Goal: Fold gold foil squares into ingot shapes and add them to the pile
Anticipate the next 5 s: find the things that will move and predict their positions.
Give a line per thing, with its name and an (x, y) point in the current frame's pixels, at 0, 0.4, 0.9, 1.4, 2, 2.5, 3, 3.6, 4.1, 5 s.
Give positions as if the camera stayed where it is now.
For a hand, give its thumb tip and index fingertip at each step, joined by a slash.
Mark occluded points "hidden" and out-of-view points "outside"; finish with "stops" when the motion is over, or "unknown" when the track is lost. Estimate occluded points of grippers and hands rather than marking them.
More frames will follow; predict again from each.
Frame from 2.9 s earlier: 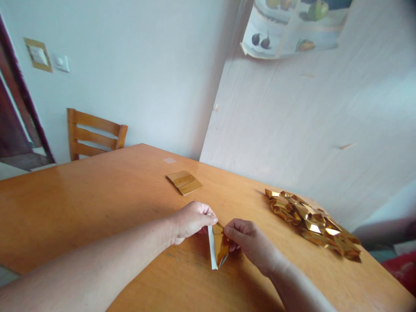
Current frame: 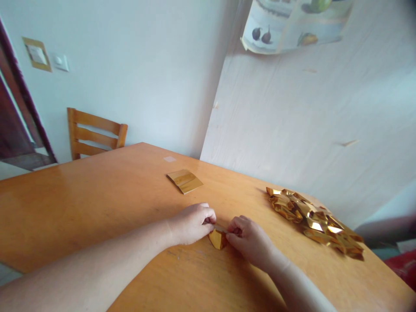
folded gold foil paper: (218, 237) (218, 239) (219, 240) (217, 242) (217, 244) (217, 251) outside outside hidden hidden
left hand: (211, 226)/(213, 228) (207, 229)/(214, 230) (209, 229)/(213, 234) (211, 233)/(209, 233) (210, 236)/(210, 232) (208, 254)/(208, 243) outside/(189, 303) outside unknown
right hand: (233, 236)/(231, 237) (233, 236)/(229, 237) (234, 235)/(230, 241) (229, 234)/(233, 240) (230, 241)/(232, 243) (229, 246)/(231, 248) (221, 297)/(222, 303) outside unknown

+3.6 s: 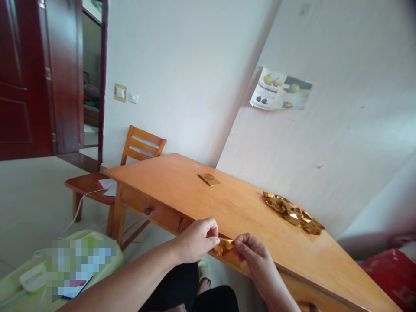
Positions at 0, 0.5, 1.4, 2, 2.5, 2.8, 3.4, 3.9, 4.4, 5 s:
folded gold foil paper: (224, 246) (212, 270) (208, 278) (205, 283) (207, 283) (206, 280) (205, 268) (197, 275) (194, 287) (194, 296)
left hand: (217, 240)/(215, 239) (212, 261)/(208, 270) (210, 266)/(204, 279) (209, 270)/(202, 282) (207, 268)/(200, 279) (205, 266)/(201, 278) (194, 256)/(196, 255) (191, 262)/(191, 258) (188, 259)/(192, 257) (191, 269)/(187, 278)
right hand: (237, 241)/(237, 247) (225, 261)/(226, 265) (227, 267)/(223, 281) (218, 272)/(213, 277) (222, 273)/(217, 280) (222, 270)/(217, 280) (223, 263)/(220, 278) (210, 272)/(213, 258) (201, 282)/(203, 294) (201, 285)/(202, 295)

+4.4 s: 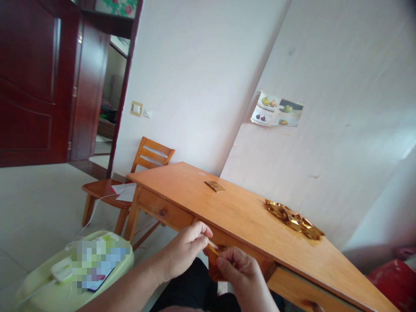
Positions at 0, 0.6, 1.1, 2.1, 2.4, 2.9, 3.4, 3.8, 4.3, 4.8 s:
folded gold foil paper: (214, 261) (215, 268) (214, 273) (217, 264) (215, 264) (212, 267) (210, 268) stops
left hand: (210, 239)/(211, 240) (212, 247)/(209, 254) (213, 247)/(209, 256) (212, 245)/(213, 245) (213, 242)/(214, 245) (210, 244)/(212, 248) (214, 242)/(214, 246) (215, 243)/(212, 247) (211, 238)/(211, 247) (214, 249)/(212, 252)
right hand: (220, 257)/(221, 269) (220, 260)/(219, 271) (220, 261)/(219, 272) (220, 252)/(217, 255) (217, 253)/(215, 256) (214, 250)/(214, 259) (213, 254)/(211, 260) (213, 254)/(212, 261) stops

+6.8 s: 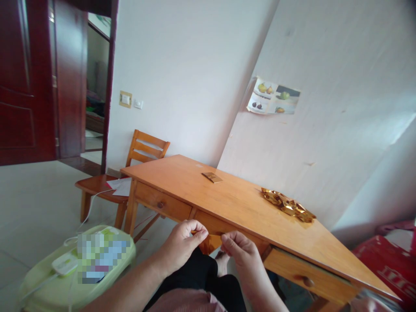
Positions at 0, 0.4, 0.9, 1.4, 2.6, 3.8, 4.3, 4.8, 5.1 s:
folded gold foil paper: (210, 244) (209, 255) (211, 242) (213, 238) (211, 242) (212, 254) stops
left hand: (208, 231)/(207, 238) (212, 245)/(210, 251) (212, 232)/(210, 240) (211, 234)/(211, 243) (214, 237)/(213, 242) (218, 242)/(214, 249) (216, 241)/(213, 249) (218, 243)/(213, 251) (217, 243)/(212, 253)
right hand: (225, 236)/(224, 248) (219, 242)/(220, 253) (225, 235)/(224, 237) (222, 234)/(221, 235) (226, 234)/(225, 241) (223, 236)/(222, 240) (226, 236)/(223, 245) stops

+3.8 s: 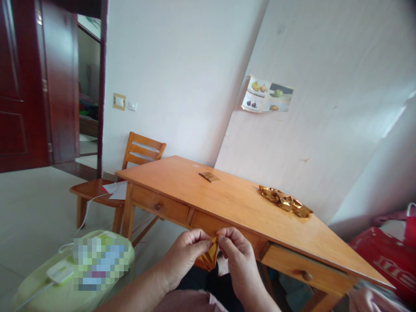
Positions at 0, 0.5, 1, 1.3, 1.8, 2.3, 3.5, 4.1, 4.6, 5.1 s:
left hand: (215, 241)/(211, 248) (213, 240)/(210, 248) (214, 242)/(211, 251) (214, 243)/(210, 252) (214, 241)/(210, 251) (213, 248)/(215, 242) (210, 248)/(213, 248) (209, 244)/(204, 254) (210, 254)/(210, 261) (207, 255)/(210, 260)
right hand: (220, 235)/(219, 239) (223, 235)/(220, 244) (223, 236)/(220, 248) (222, 234)/(220, 248) (223, 235)/(218, 249) (226, 235)/(227, 250) (225, 236)/(225, 253) (227, 234)/(220, 247) (222, 239)/(224, 254) unknown

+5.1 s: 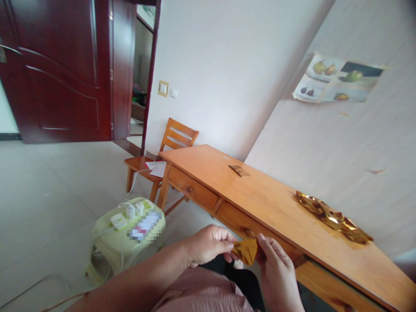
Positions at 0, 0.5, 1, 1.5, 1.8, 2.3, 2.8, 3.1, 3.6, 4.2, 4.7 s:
folded gold foil paper: (246, 251) (246, 248) (245, 241) (245, 232) (243, 230) (239, 229) (238, 229) (239, 228) (238, 223) stops
left hand: (241, 247)/(242, 253) (239, 248)/(238, 251) (234, 235)/(235, 237) (234, 229)/(235, 229) (235, 224)/(233, 227) (230, 221)/(230, 227) (231, 230)/(233, 231) (231, 231)/(232, 227) (227, 224)/(228, 215) stops

